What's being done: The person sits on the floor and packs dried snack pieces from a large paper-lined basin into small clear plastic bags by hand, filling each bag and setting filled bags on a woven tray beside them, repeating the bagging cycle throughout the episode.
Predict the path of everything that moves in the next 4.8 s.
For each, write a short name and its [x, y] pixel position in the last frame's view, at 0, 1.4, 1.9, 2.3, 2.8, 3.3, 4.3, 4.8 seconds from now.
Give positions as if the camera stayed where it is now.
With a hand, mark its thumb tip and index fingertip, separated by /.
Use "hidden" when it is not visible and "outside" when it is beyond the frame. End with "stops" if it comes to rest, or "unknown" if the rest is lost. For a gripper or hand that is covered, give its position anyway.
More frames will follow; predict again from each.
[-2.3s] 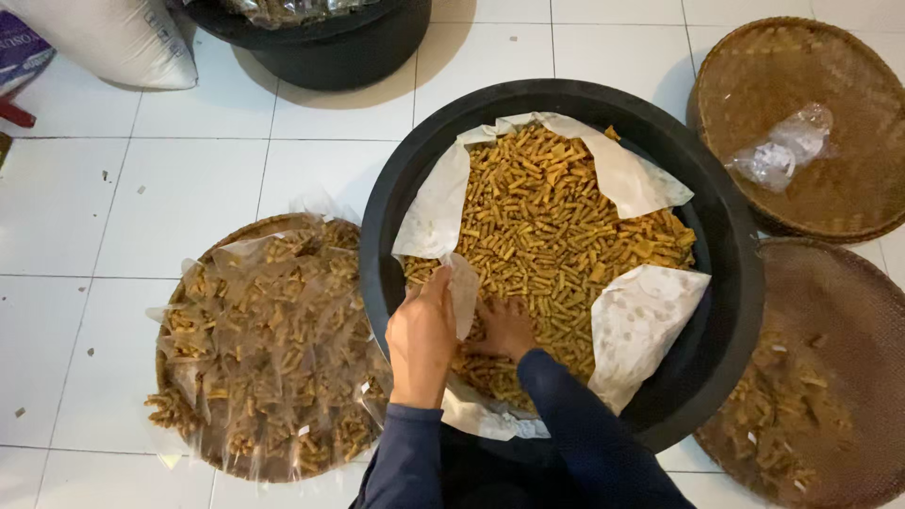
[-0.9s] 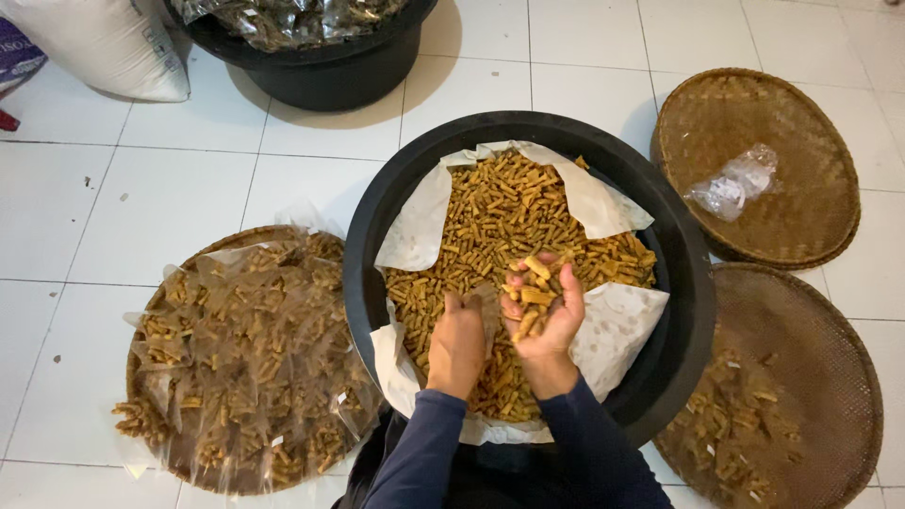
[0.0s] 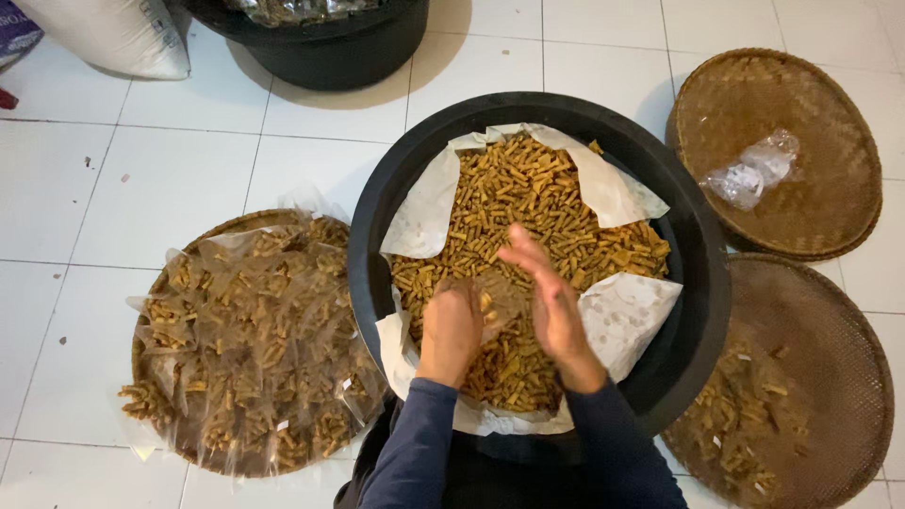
small clear plastic bag: [493, 304] [441, 296] [472, 299] [502, 314] [505, 301] [497, 310] [578, 345] [827, 360]
handful of snack sticks: hidden hidden [535, 298] [557, 280] [512, 287] hidden hidden hidden
left hand: [474, 287]/[471, 289] [422, 294]/[426, 265] [462, 304]/[456, 273] [492, 319]/[497, 283] [488, 308]/[490, 274] [474, 302]/[484, 280] [553, 340]/[566, 316] [507, 308]/[516, 289]
right hand: [553, 283]/[509, 262] [441, 334]/[441, 304] [555, 267]/[528, 267] [594, 261]/[565, 248] [567, 285]/[529, 270] [598, 246]/[589, 246] [557, 328]/[562, 311] [893, 382]/[882, 384]

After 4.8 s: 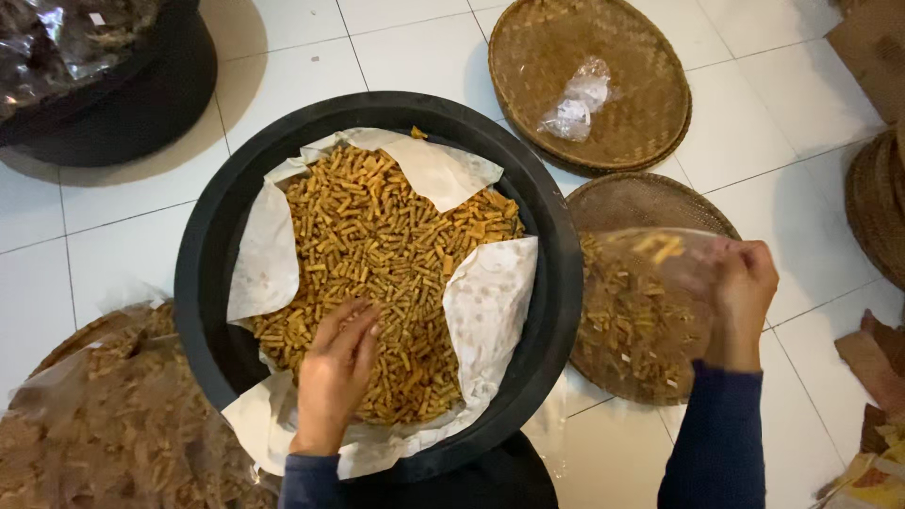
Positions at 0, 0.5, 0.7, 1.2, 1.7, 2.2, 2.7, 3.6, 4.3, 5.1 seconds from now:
small clear plastic bag: [665, 257] [631, 286] [632, 279] [632, 279] [632, 279] [632, 279] [632, 279] hidden hidden hidden
small clear plastic bag: hidden hidden hidden hidden hidden hidden hidden [414, 295] [309, 327] [339, 305]
left hand: [372, 329]/[373, 307] [351, 348]/[354, 326] [348, 342]/[350, 321] [341, 346]/[344, 323] [342, 338]/[344, 319] [324, 349]/[323, 327] [352, 330]/[351, 313] [388, 324]/[380, 321] [371, 310]/[363, 314] [379, 315]/[373, 311]
right hand: [729, 249]/[722, 255] [655, 281]/[654, 289] [629, 327]/[630, 338] [536, 404]/[573, 407] [557, 386]/[566, 385] [540, 363]/[561, 357] [580, 365]/[574, 367] [446, 256]/[442, 265] [381, 308]/[383, 301] [411, 299]/[402, 290]

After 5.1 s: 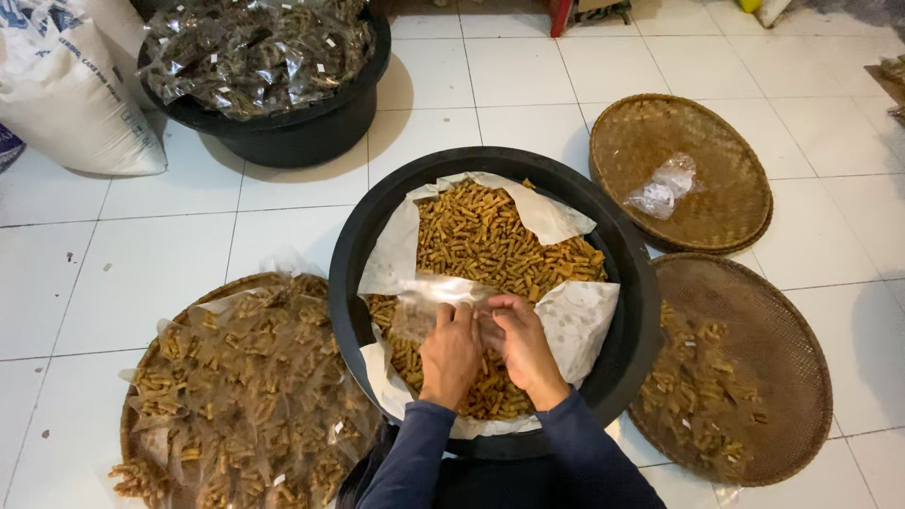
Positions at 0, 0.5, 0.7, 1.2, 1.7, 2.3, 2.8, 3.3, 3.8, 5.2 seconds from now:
small clear plastic bag: [441, 304] [466, 293] [491, 282] [502, 303] [439, 314] [443, 317] [455, 308] [480, 299] [481, 309] [446, 321]
handful of snack sticks: hidden hidden hidden hidden hidden hidden [503, 350] [510, 283] [493, 298] hidden
left hand: [474, 318]/[469, 315] [485, 331]/[485, 322] [478, 334]/[483, 324] [474, 328]/[477, 311] [425, 307]/[423, 300] [428, 312]/[428, 305] [444, 304]/[442, 299] [472, 296]/[468, 296] [458, 296]/[454, 296] [428, 318]/[426, 292]
right hand: [500, 314]/[493, 305] [497, 305]/[486, 291] [487, 298]/[502, 271] [483, 340]/[474, 318] [468, 330]/[490, 302] [440, 401]/[445, 359] [488, 324]/[485, 318] [514, 266]/[515, 259] [500, 281]/[482, 282] [416, 356]/[425, 315]

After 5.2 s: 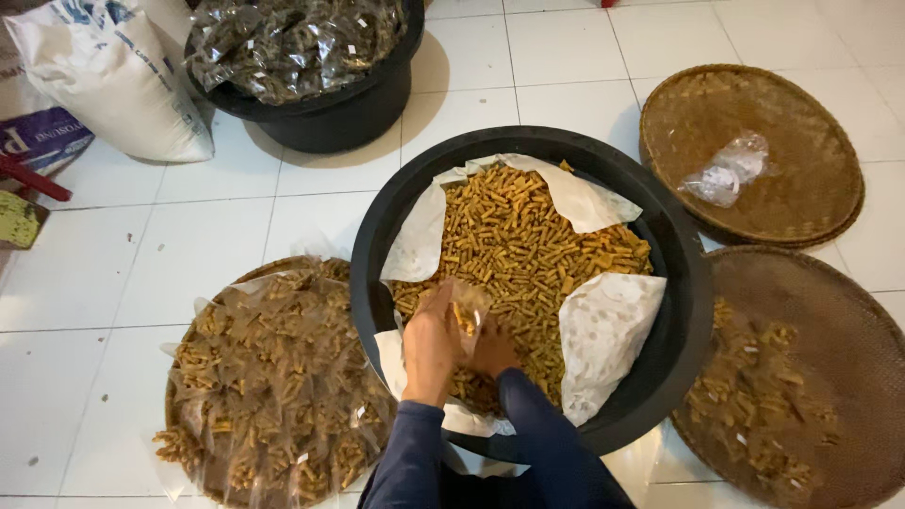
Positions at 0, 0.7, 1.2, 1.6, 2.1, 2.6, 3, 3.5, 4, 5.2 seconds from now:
small clear plastic bag: [468, 311] [485, 312] [490, 307] [477, 310] [465, 310] [465, 307] [464, 310] [507, 326] [509, 317] [783, 367]
handful of snack sticks: hidden [532, 271] [495, 285] hidden hidden hidden hidden hidden hidden hidden
handful of snack sticks: hidden hidden hidden hidden hidden hidden hidden [533, 279] [517, 298] hidden
left hand: [450, 307]/[448, 280] [478, 309]/[470, 280] [480, 311]/[472, 277] [473, 308]/[465, 276] [453, 312]/[443, 277] [453, 315]/[445, 279] [455, 310]/[448, 275] [501, 318]/[500, 283] [495, 311]/[491, 279] [553, 452]/[544, 381]
right hand: [442, 345]/[452, 304] [531, 259]/[534, 250] [510, 272]/[504, 263] [526, 269]/[513, 274] [482, 324]/[513, 295] [441, 361]/[447, 326] [469, 324]/[475, 323] [527, 262]/[538, 255] [525, 273]/[522, 285] [865, 377]/[860, 372]

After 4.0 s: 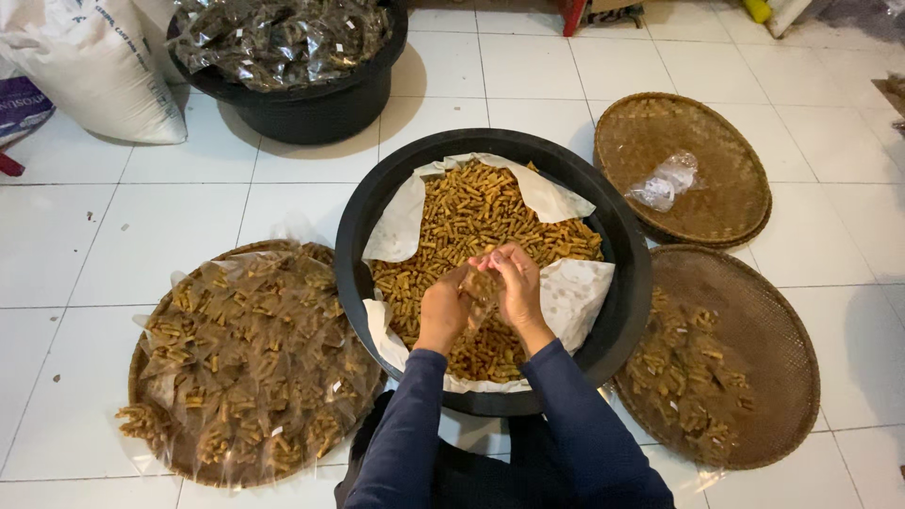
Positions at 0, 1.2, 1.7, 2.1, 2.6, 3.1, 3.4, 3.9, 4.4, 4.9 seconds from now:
small clear plastic bag: [481, 297] [704, 332] [846, 406] [749, 439] [750, 433] [750, 433] [750, 433] hidden hidden hidden
round dark woven mesh tray: [714, 356] [714, 356] [714, 356] [714, 356] [714, 356] [714, 356] [716, 358] [725, 375] [723, 390] [708, 393]
left hand: [467, 294]/[465, 264] [516, 424]/[509, 361] [471, 449]/[483, 397] [466, 457]/[478, 405] [467, 456]/[478, 405] [463, 462]/[478, 404] [461, 441]/[481, 402] [469, 460]/[481, 410] [475, 449]/[487, 403] [486, 442]/[498, 404]
right hand: [497, 255]/[494, 266] [764, 339]/[761, 337] [894, 429]/[893, 435] [723, 440]/[738, 451] [713, 498]/[747, 473] [700, 483]/[726, 476] [699, 470]/[715, 461] [630, 453]/[640, 461] [558, 411]/[561, 401] [543, 439]/[599, 430]

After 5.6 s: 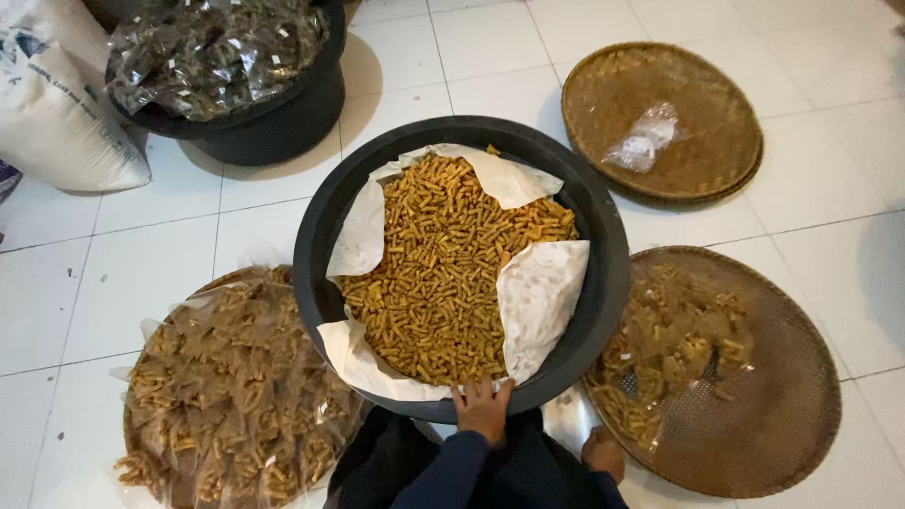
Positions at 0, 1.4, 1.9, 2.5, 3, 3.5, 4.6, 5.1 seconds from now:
small clear plastic bag: hidden [449, 295] [448, 311] [453, 298] [456, 308] [455, 301] [420, 288] [423, 288]
left hand: [500, 421]/[512, 375] [438, 301]/[435, 297] [459, 304]/[445, 305] [453, 306]/[448, 298] [475, 327]/[477, 320] [447, 313]/[451, 303] [407, 308]/[412, 285] [412, 305]/[411, 280]
right hand: [589, 413]/[592, 415] [460, 266]/[455, 273] [452, 290]/[451, 284] [473, 303]/[463, 294] [467, 355]/[472, 345] [474, 323]/[468, 321] [428, 369]/[429, 330] [431, 362]/[433, 338]

